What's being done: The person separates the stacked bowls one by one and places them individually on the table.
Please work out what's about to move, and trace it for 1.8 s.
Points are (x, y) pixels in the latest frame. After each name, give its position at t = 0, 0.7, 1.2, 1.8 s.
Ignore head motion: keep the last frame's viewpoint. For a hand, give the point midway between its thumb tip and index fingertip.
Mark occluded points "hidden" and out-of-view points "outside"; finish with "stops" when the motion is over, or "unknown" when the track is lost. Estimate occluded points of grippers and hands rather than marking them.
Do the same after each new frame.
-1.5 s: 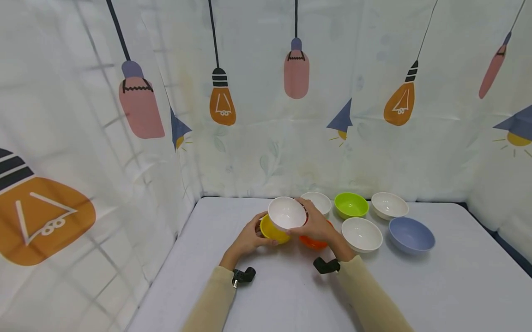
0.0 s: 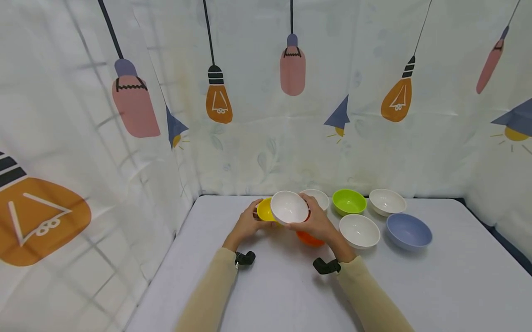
small white bowl: (289, 208) (279, 220) (275, 228) (272, 231)
yellow bowl: (268, 211) (273, 200) stops
right hand: (284, 210) (273, 222) (270, 230) (268, 233)

